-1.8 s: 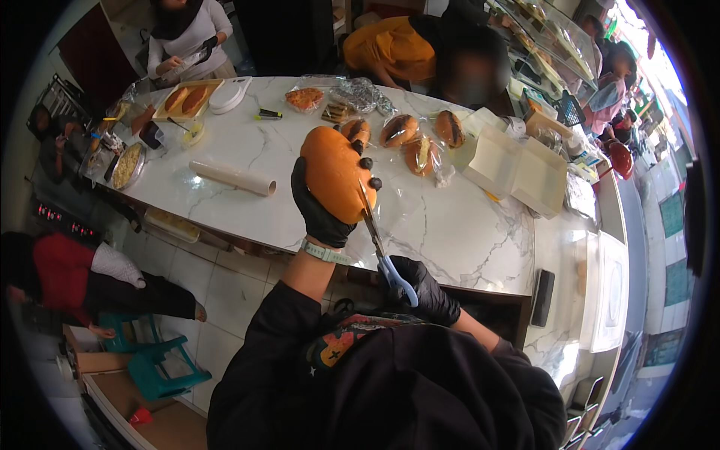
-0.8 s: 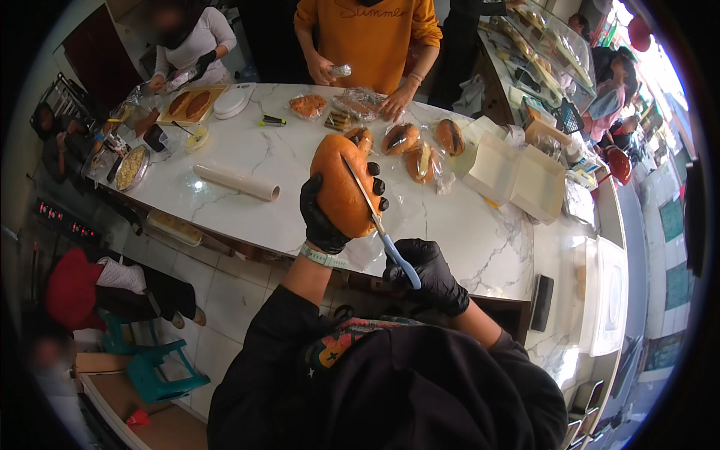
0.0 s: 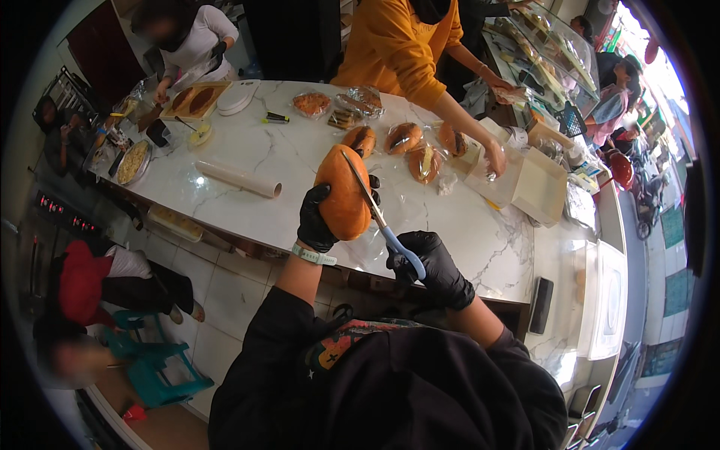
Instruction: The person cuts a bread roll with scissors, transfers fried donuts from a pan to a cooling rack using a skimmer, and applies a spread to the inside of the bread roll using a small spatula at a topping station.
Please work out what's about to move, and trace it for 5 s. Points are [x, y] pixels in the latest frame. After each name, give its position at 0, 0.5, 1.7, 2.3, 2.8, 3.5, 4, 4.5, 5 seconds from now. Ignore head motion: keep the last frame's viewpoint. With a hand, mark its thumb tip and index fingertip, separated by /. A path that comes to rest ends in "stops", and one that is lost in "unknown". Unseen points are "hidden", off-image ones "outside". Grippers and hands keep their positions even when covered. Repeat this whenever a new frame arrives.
oval bread roll: [342, 192] [312, 176] [317, 173] [324, 174] [327, 174] [323, 174] [318, 176] [320, 176] [316, 181]
blue-handled scissors: [382, 225] [379, 246] [383, 250] [372, 244] [371, 232] [368, 229] [360, 230] [361, 225] [356, 229]
left hand: [316, 185]/[359, 171] [282, 160]/[314, 142] [285, 157]/[317, 136] [289, 162]/[318, 137] [281, 156]/[318, 128] [290, 160]/[308, 130] [293, 172]/[308, 131] [300, 186]/[321, 138] [301, 191]/[304, 127]
right hand: [389, 261]/[390, 258] [391, 295]/[406, 279] [395, 285]/[404, 278] [368, 282]/[386, 267] [371, 272]/[387, 260] [370, 274]/[388, 260] [362, 272]/[378, 257] [357, 270]/[382, 253] [354, 277]/[382, 259]

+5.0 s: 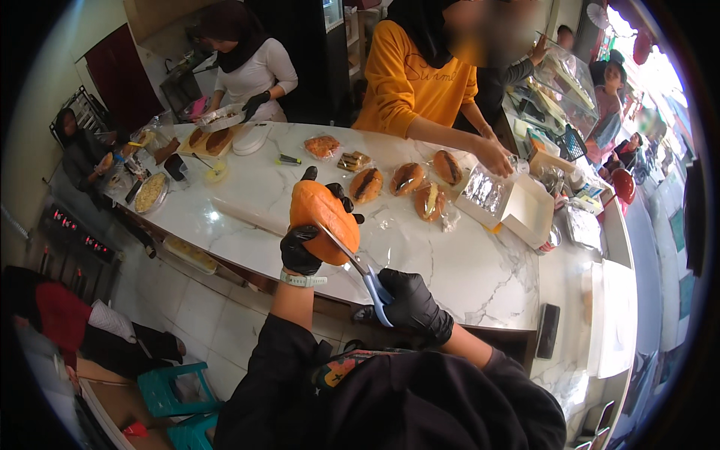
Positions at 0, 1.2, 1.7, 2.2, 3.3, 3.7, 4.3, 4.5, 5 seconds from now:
oval bread roll: [324, 222] [330, 221] [330, 225] [313, 224] [331, 244] [338, 251] [325, 240] [334, 241] [343, 244]
blue-handled scissors: [361, 265] [365, 260] [366, 257] [388, 291] [390, 284] [397, 266] [396, 291] [383, 285] [376, 279]
thin strip of bread crust: hidden hidden hidden hidden hidden hidden [342, 220] [356, 229] [366, 233]
left hand: [310, 230]/[313, 172] [335, 239]/[327, 177] [339, 240]/[333, 183] [295, 225]/[305, 179] [313, 240]/[336, 197] [317, 243]/[344, 212] [297, 219]/[318, 204] [304, 221]/[330, 201] [316, 226]/[340, 202]
right hand: [358, 309]/[385, 293] [362, 305]/[384, 293] [377, 310]/[382, 294] [405, 332]/[395, 311] [416, 314]/[408, 317] [425, 280]/[422, 305] [409, 324]/[408, 315] [399, 327]/[399, 312] [384, 320]/[391, 314]

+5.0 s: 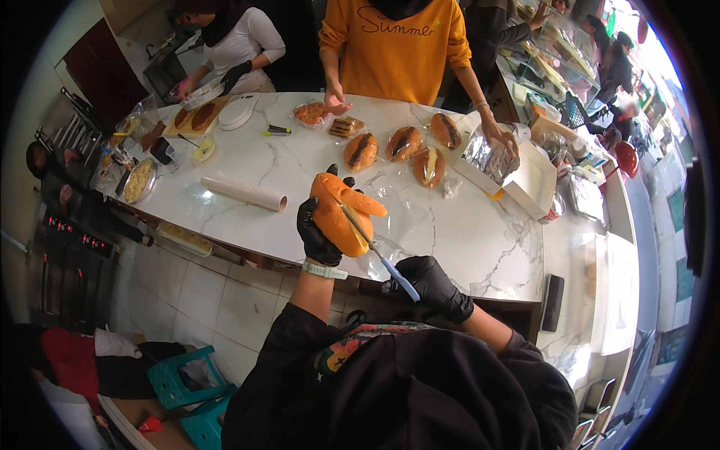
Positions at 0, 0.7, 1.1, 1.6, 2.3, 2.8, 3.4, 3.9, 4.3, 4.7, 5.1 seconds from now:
oval bread roll: [340, 216] [331, 213] [342, 217] [343, 220] [349, 225] [346, 229] [327, 223] [324, 228] [345, 232] [355, 232] [321, 229]
blue-handled scissors: [377, 252] [391, 249] [390, 242] [392, 243] [407, 234] [423, 225] [410, 236] [432, 228] [426, 243] [399, 268] [447, 237]
thin strip of bread crust: [363, 202] [356, 200] [365, 204] [367, 206] [378, 219] [390, 180] [378, 209] [385, 215] stops
left hand: [309, 200]/[334, 171] [309, 193]/[323, 167] [328, 200]/[340, 175] [332, 208]/[344, 181] [338, 209]/[353, 185] [322, 205]/[355, 190] [298, 208]/[325, 194] [295, 216]/[319, 199] [315, 215]/[341, 201] [328, 215]/[353, 201] [290, 221]/[313, 202]
right hand: [387, 297]/[394, 289] [398, 288]/[414, 279] [394, 284]/[412, 274] [397, 290]/[412, 278] [407, 274]/[432, 260] [420, 263]/[440, 264] [413, 254]/[418, 261] [426, 259]/[452, 246] [421, 276]/[439, 271] [412, 288]/[417, 285] [437, 265]/[456, 266]

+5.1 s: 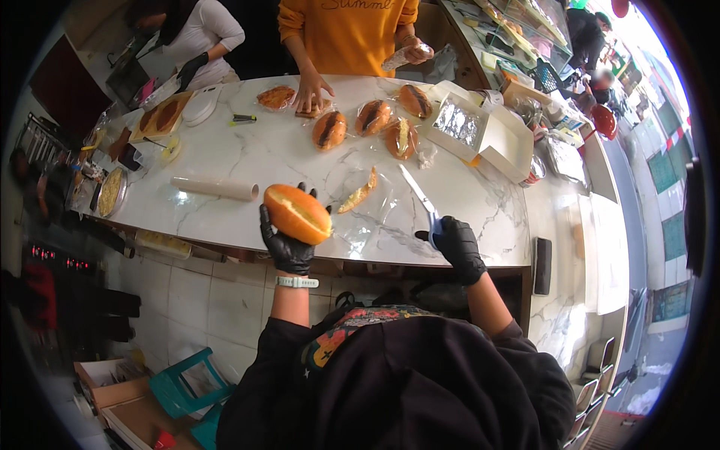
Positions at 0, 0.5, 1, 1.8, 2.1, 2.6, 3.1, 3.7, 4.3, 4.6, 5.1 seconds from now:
oval bread roll: [297, 214] [285, 231] [274, 248] [257, 263] [247, 271] [241, 284] [240, 292] [244, 292] [238, 307] [197, 291] [169, 274]
blue-handled scissors: [429, 208] [428, 196] [447, 210] hidden hidden hidden hidden hidden hidden hidden hidden
thin strip of bread crust: [361, 193] [361, 193] [355, 170] [359, 149] [348, 146] [326, 146] [333, 141] [324, 136] [263, 128] [190, 136] [206, 110]
right hand: [421, 238]/[441, 237] [429, 214]/[426, 211] [364, 173]/[362, 168] [368, 148]/[363, 147] [359, 145]/[352, 141] [338, 141]/[334, 138] [344, 127]/[340, 127] [333, 129]/[329, 128] [265, 123]/[257, 128] [188, 129]/[186, 139] [195, 104]/[196, 105]

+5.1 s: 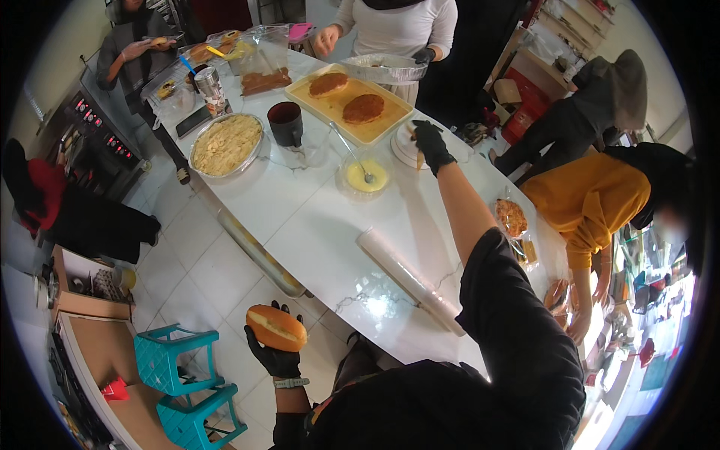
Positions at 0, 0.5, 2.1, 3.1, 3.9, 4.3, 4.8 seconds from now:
oval bread roll: [277, 327] [333, 302] hidden hidden hidden hidden hidden
left hand: [247, 329]/[261, 308] [297, 295]/[326, 269] unknown
right hand: [410, 130]/[405, 129] [463, 152]/[457, 139] unknown

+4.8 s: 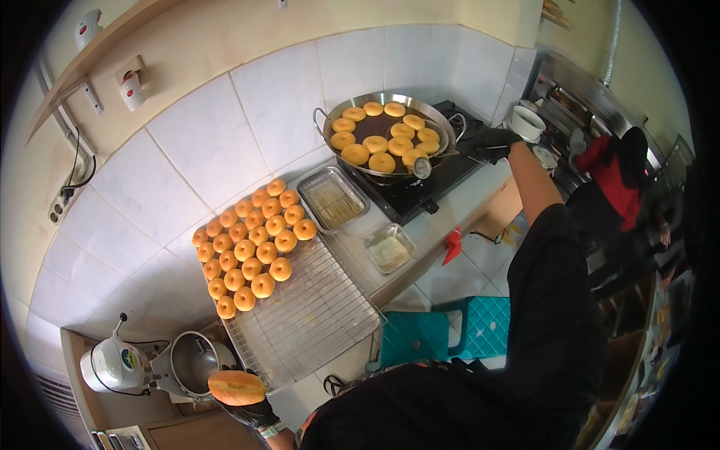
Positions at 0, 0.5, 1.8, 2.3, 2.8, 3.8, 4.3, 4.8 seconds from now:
oval bread roll: [236, 387] [235, 388] [210, 395] [214, 411] [216, 411] [218, 404] [220, 395] [222, 393]
round mesh skimmer: [421, 139] [409, 120] [258, 171] [321, 196] [325, 193] [321, 193] [307, 263] [312, 145]
fried donut: hidden [411, 105] [262, 145] [324, 174] [319, 170] [316, 163] [290, 248] [283, 294]
fried donut: hidden [423, 120] [275, 167] [334, 188] [333, 179] [335, 174] [314, 242] [312, 288]
fried donut: hidden [396, 111] [245, 163] [312, 192] [313, 186] [313, 184] [303, 267] [302, 313]
fried donut: hidden [416, 128] [269, 179] [330, 203] [331, 193] [335, 195] [329, 261] [333, 304]
fried donut: hidden [392, 120] [240, 176] [309, 206] [311, 201] [315, 204] [318, 285] [322, 331]
left hand: [236, 388]/[220, 379] [239, 389]/[222, 379] [196, 406]/[195, 387] [205, 415]/[196, 406] [208, 417]/[199, 407] [209, 411]/[200, 399] [200, 405]/[202, 384] [213, 398]/[209, 384]
right hand: [468, 147]/[470, 151] [461, 133]/[458, 138] [338, 197]/[345, 205] [351, 232]/[355, 236] [355, 227]/[358, 231] [353, 232]/[357, 236] [385, 304]/[379, 292] [404, 235]/[405, 204]

